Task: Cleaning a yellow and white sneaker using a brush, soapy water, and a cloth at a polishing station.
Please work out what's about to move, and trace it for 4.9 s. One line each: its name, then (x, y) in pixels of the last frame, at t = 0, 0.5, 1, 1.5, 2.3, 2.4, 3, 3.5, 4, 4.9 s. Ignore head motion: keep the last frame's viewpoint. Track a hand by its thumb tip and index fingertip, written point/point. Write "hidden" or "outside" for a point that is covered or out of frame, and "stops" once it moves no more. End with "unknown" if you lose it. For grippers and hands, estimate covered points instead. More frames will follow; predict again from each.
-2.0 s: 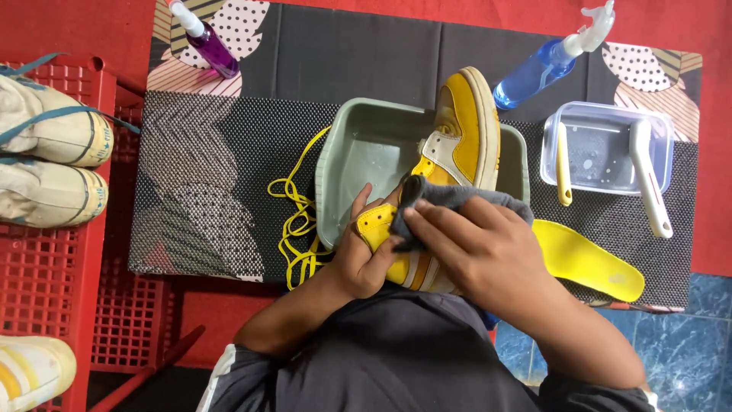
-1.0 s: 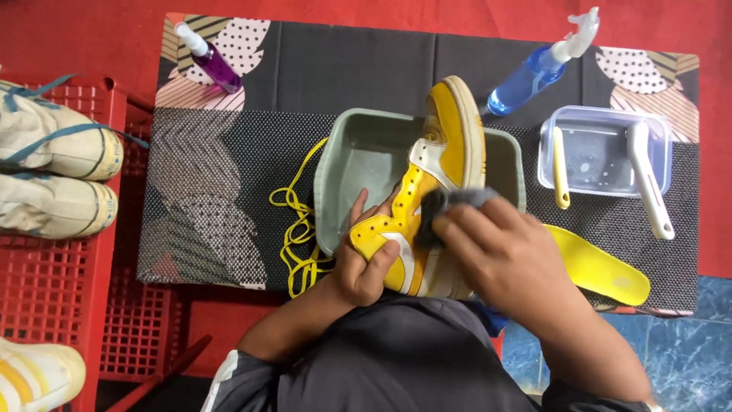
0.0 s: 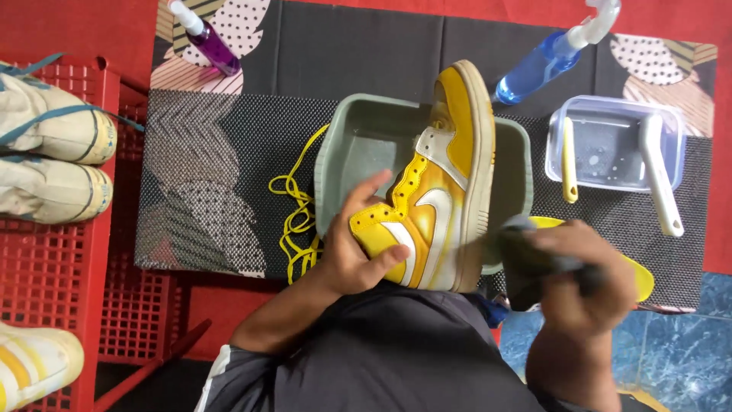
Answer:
gray cloth: (535, 263) (530, 264) (502, 281) (500, 278) (498, 277) (498, 276) (494, 279) stops
left hand: (407, 250)/(386, 175) (415, 184)/(418, 116) (422, 194)/(429, 114) (339, 161)/(408, 140) (387, 198)/(392, 197) (392, 195)/(398, 170) (417, 181)/(416, 150) (411, 185)/(421, 141) (421, 151)/(425, 139) (427, 199)/(439, 113)
right hand: (561, 260)/(547, 245) (554, 259)/(550, 244) (518, 284)/(505, 271) (514, 281)/(503, 268) (511, 277)/(502, 263) (512, 278)/(502, 263) (510, 283)/(498, 270) (511, 282)/(499, 271) (511, 282)/(497, 271) (503, 282)/(493, 273)

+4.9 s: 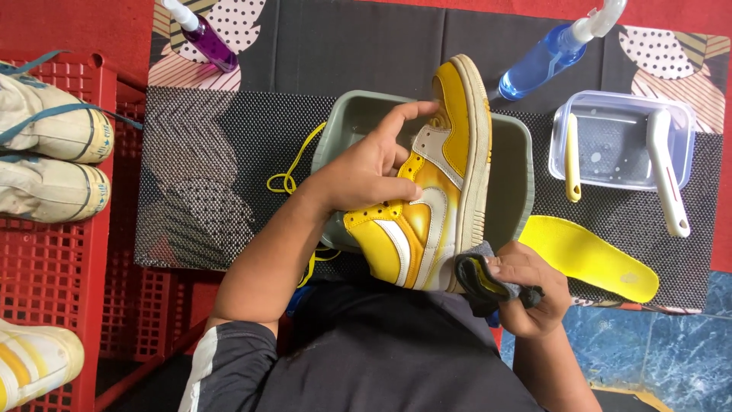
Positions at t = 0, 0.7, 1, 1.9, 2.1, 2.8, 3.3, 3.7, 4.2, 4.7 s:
gray cloth: (489, 279) (492, 279) (491, 279) (463, 205) (455, 208) (475, 242) (481, 224) (478, 257) (479, 251) (456, 219)
left hand: (424, 199)/(436, 111) (443, 302)/(455, 247) (449, 295)/(460, 229) (406, 262)/(362, 177) (396, 258)/(350, 173) (396, 248)/(350, 180) (410, 260)/(383, 215) (412, 261)/(376, 207) (411, 265)/(367, 212) (400, 261)/(371, 214)
right hand: (501, 284)/(491, 275) (509, 281)/(496, 270) (506, 280)/(495, 272) (460, 240)/(439, 203) (430, 238)/(403, 210) (478, 273)/(450, 241) (478, 243)/(457, 222) (470, 284)/(453, 261) (466, 279)/(456, 252) (430, 240)/(419, 217)

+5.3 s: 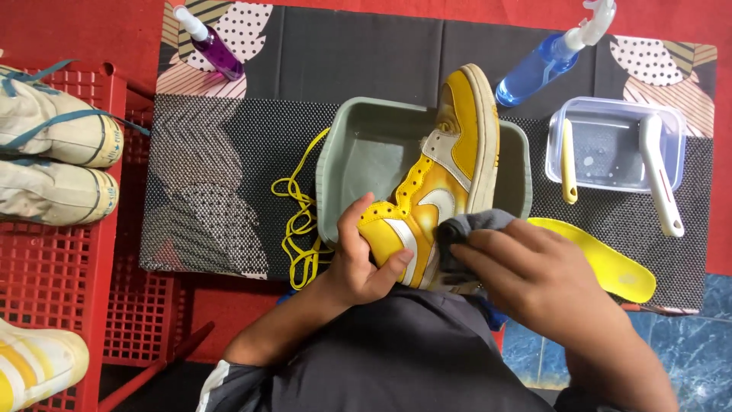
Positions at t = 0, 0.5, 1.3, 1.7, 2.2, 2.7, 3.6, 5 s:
gray cloth: (472, 238) (448, 302) (247, 221) stops
left hand: (405, 256)/(369, 198) (391, 339)/(381, 243) (241, 230)/(236, 214) (254, 222)/(215, 204) (400, 308)/(367, 254) (402, 269)/(374, 254) (410, 279)/(395, 244) (417, 254)/(400, 237)
right hand: (479, 267)/(457, 245) (490, 302)/(483, 276) (514, 261)/(532, 249) (505, 250)/(515, 233) (487, 237)/(496, 187) (489, 229)/(514, 176) (485, 224)/(506, 175) (505, 226)/(518, 184)

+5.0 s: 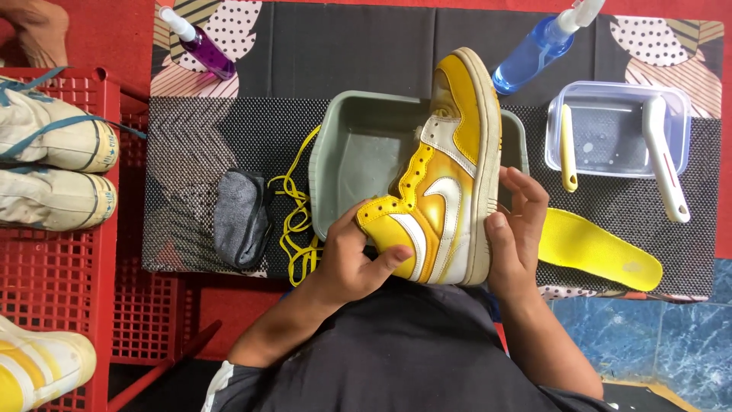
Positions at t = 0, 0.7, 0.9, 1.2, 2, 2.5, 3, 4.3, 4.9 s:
yellow and white high-top sneaker: (445, 176) (442, 166) (447, 169) (443, 169) (446, 171) (444, 170) (429, 166) (452, 168) (438, 177)
left hand: (411, 251)/(396, 233) (414, 243)/(404, 229) (417, 249)/(407, 236) (415, 234)/(403, 233) (411, 243)/(403, 237) (409, 243)/(402, 235) (393, 221)/(396, 222) (426, 247)/(412, 240) (375, 224)/(381, 211)
right hand: (503, 221)/(516, 177) (497, 282)/(515, 183) (481, 261)/(516, 180) (466, 254)/(512, 176) (481, 241)/(506, 175) (493, 232)/(507, 172) (498, 237)/(505, 176) (495, 219)/(501, 167) (525, 222)/(526, 169)

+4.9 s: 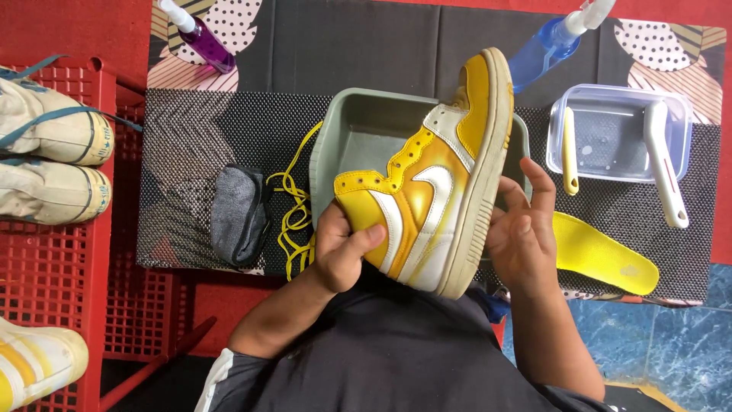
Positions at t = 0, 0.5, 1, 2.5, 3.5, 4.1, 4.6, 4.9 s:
yellow and white high-top sneaker: (441, 175) (442, 188) (451, 194) (440, 197) (434, 185) (429, 179) (447, 119) (438, 114)
gray-green plastic basin: (420, 171) (420, 171) (420, 171) (420, 171) (418, 120) (412, 120) stops
left hand: (378, 223)/(384, 209) (369, 234)/(372, 210) (382, 252)/(393, 233) (458, 294)/(420, 238) (424, 276)/(410, 237) (410, 237)/(403, 222) (404, 215)/(411, 186) (403, 193)/(408, 176)
right hand: (528, 223)/(529, 169) (544, 216)/(547, 166) (554, 242)/(547, 160) (528, 256)/(520, 195) (480, 202)/(458, 210) (495, 274)/(483, 200) (443, 228)/(481, 183) (439, 211)/(473, 173)

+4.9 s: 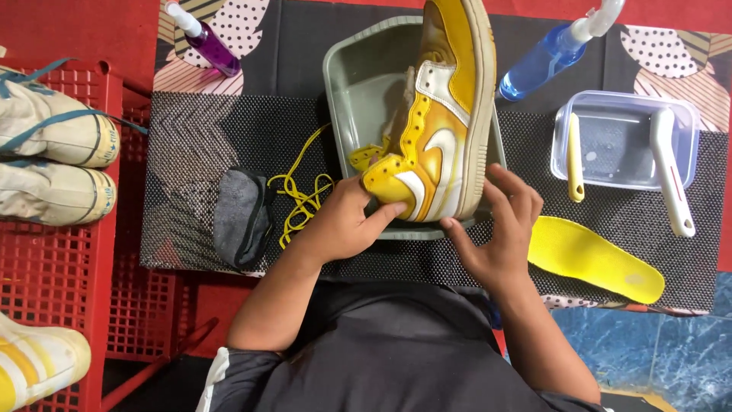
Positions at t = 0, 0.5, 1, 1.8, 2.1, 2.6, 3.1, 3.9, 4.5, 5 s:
yellow and white high-top sneaker: (443, 122) (442, 124) (439, 127) (443, 151) (445, 157) (426, 137) (433, 145) (435, 146) (440, 147) (445, 147)
gray-green plastic basin: (415, 128) (415, 128) (415, 128) (404, 145) (405, 156) (435, 165) stops
left hand: (406, 200)/(411, 183) (412, 199)/(397, 152) (401, 196)/(387, 172) (400, 204)/(389, 172) (396, 207)/(384, 189) (393, 201)/(375, 178) (391, 195)/(395, 169) (387, 193)/(392, 154) (389, 227)/(390, 160) (405, 218)/(407, 189)
right hand: (442, 218)/(477, 181) (471, 198)/(484, 176) (483, 158)/(495, 139) (475, 187)/(478, 179) (478, 202)/(482, 196) (473, 234)/(478, 222) (478, 246)/(485, 229) (469, 162)/(490, 147) (468, 162)/(494, 140) (472, 161)/(512, 127)

